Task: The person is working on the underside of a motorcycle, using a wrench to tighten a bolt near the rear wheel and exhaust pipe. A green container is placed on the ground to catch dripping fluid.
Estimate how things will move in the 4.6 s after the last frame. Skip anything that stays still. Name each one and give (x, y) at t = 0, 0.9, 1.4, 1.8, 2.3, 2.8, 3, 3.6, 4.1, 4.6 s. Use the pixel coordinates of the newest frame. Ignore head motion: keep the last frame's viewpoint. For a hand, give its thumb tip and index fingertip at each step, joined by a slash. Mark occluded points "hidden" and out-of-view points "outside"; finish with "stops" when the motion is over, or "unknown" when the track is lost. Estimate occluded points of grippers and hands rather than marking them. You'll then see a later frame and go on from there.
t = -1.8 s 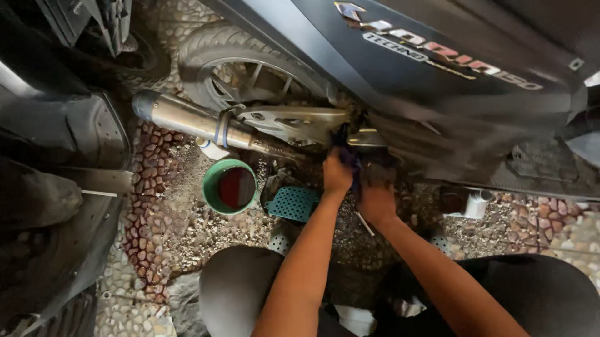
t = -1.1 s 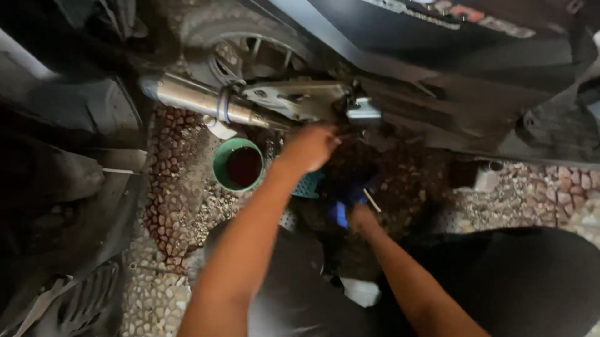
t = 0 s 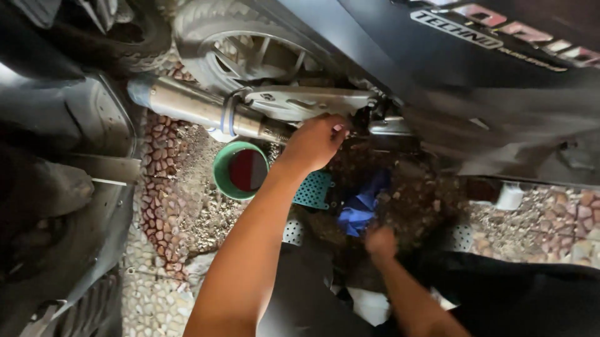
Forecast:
long silver wrench: (352, 136) (354, 121) (338, 113) (334, 109) (330, 102) (349, 107) (346, 108) (348, 109) hidden hidden
left hand: (346, 131)/(345, 126) (331, 127)/(330, 116) (332, 119)/(334, 109) (324, 116)/(330, 108) (316, 106)/(317, 102) (331, 117)/(332, 109) (322, 117)/(329, 108) (331, 116)/(338, 108) (334, 102)/(343, 97) (350, 94)/(350, 90)
right hand: (372, 225)/(378, 232) (352, 126)/(350, 121) (349, 112)/(345, 106) (343, 110)/(333, 109) (358, 98)/(353, 93) (346, 113)/(341, 108) (343, 122)/(337, 118) (418, 270)/(401, 251) (493, 200)/(478, 184) (483, 191)/(468, 177)

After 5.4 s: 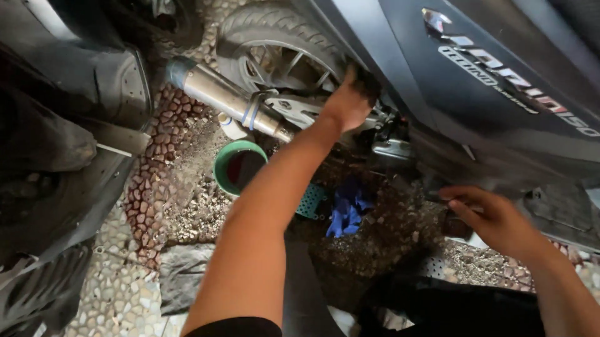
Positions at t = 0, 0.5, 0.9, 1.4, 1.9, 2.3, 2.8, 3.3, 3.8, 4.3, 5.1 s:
left hand: (364, 105)/(373, 93) (373, 111)/(367, 111) (380, 113)/(367, 106) (370, 110)/(363, 106) (379, 116)/(361, 104) (374, 100)/(367, 98) (371, 76)/(373, 83) (350, 83)/(355, 97) (348, 95)/(354, 108) (337, 97)/(352, 106) (365, 79)/(382, 98)
right hand: (454, 206)/(444, 196) (462, 204)/(449, 194) (465, 202)/(453, 192) (468, 203)/(457, 191) (470, 206)/(458, 194) (469, 207)/(458, 195) (465, 203)/(456, 190) (427, 181)/(422, 172) (437, 175)/(431, 168) (436, 176)/(428, 171) (431, 180)/(424, 174)

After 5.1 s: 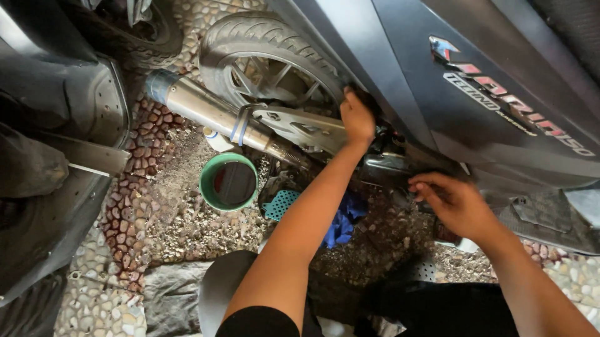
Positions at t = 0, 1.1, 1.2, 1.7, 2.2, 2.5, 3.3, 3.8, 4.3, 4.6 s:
long silver wrench: hidden hidden hidden hidden hidden hidden hidden (343, 182) (394, 212) (370, 196)
short silver socket wrench: hidden hidden hidden hidden hidden hidden hidden hidden (399, 219) (420, 207)
left hand: (347, 87)/(365, 106) (347, 86)/(366, 87) (363, 96)/(368, 98) (349, 94)/(360, 99) (339, 103)/(351, 99) (341, 100)/(358, 97) (314, 73)/(337, 66) (337, 140)/(343, 145) (401, 210)/(408, 208) (386, 200)/(389, 191)
right hand: (420, 189)/(412, 183) (425, 195)/(413, 189) (425, 194)/(414, 189) (425, 194)/(413, 190) (422, 199)/(410, 192) (425, 201)/(412, 195) (432, 200)/(419, 196) (425, 203)/(418, 195) (395, 232)/(388, 229) (412, 220)/(414, 205)

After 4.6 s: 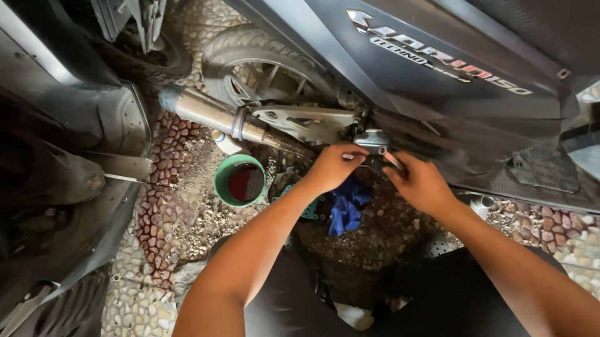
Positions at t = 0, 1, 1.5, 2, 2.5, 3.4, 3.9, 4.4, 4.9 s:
long silver wrench: (351, 156) hidden hidden (307, 117) (309, 117) (364, 159) (350, 139) (344, 131) (352, 141)
short silver socket wrench: (394, 160) (383, 220) (394, 218) (389, 182) hidden hidden hidden hidden hidden
left hand: (365, 157)/(368, 152) (317, 131)/(317, 132) (309, 127)/(308, 129) (303, 126)/(301, 125) (304, 128)/(301, 128) (346, 167)/(340, 168) (327, 144)/(331, 145) (320, 136)/(328, 127) (330, 149)/(336, 145)
right hand: (387, 171)/(389, 160) (393, 222)/(387, 212) (390, 227)/(391, 222) (391, 184)/(387, 177) (381, 185)/(368, 176) (360, 160)/(358, 163) (352, 183)/(346, 185) (365, 211)/(358, 209) (364, 208)/(359, 208)

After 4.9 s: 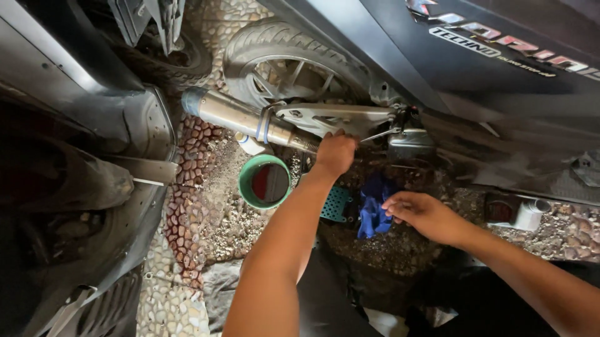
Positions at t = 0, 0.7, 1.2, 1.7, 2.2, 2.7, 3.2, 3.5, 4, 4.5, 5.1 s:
long silver wrench: (375, 137) (398, 163) (373, 129) (372, 124) (373, 121) (373, 120) (377, 128) stops
left hand: (351, 146)/(358, 141) (374, 158)/(375, 162) (346, 130)/(353, 128) (348, 133)/(356, 123) (344, 134)/(356, 115) (344, 131)/(356, 113) (347, 138)/(358, 133) (349, 139)/(357, 138) (355, 137)/(362, 132) (363, 143)/(364, 144) (359, 138)/(359, 141)
right hand: (392, 209)/(385, 210) (392, 203)/(386, 205) (391, 199)/(385, 201) (395, 197)/(388, 199) (395, 198)/(388, 199) (396, 198)/(390, 198) (397, 196)/(391, 194) (394, 196)/(388, 195) (394, 202)/(388, 199) (388, 208)/(383, 205) (388, 209)/(382, 205)

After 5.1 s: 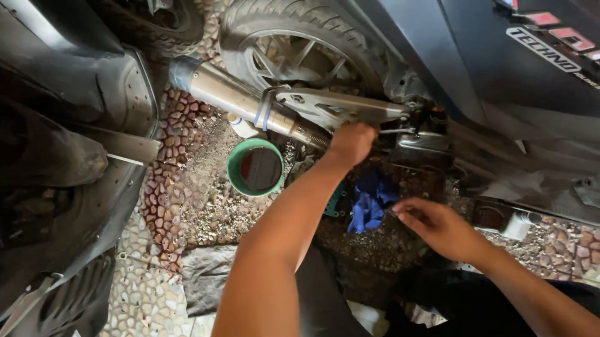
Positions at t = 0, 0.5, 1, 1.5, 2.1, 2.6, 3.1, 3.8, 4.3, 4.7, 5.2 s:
long silver wrench: (390, 131) (391, 140) (381, 170) (382, 141) (384, 129) (386, 126) (388, 118) (386, 123) (387, 122) (386, 128) (386, 127)
left hand: (369, 137)/(368, 139) (368, 156)/(376, 154) (367, 163)/(373, 161) (366, 143)/(370, 144) (355, 129)/(362, 122) (360, 122)/(365, 116) (361, 118)/(373, 109) (354, 122)/(366, 112) (362, 113)/(367, 108) (360, 124)/(366, 121) (360, 122)/(367, 119)
right hand: (401, 218)/(394, 212) (400, 219)/(394, 212) (399, 213)/(398, 205) (393, 136)/(381, 139) (393, 125)/(379, 127) (400, 125)/(387, 125) (405, 121)/(395, 123) (401, 122)/(390, 125) (404, 124)/(393, 126) (406, 128)/(395, 130) (409, 129)/(395, 130)

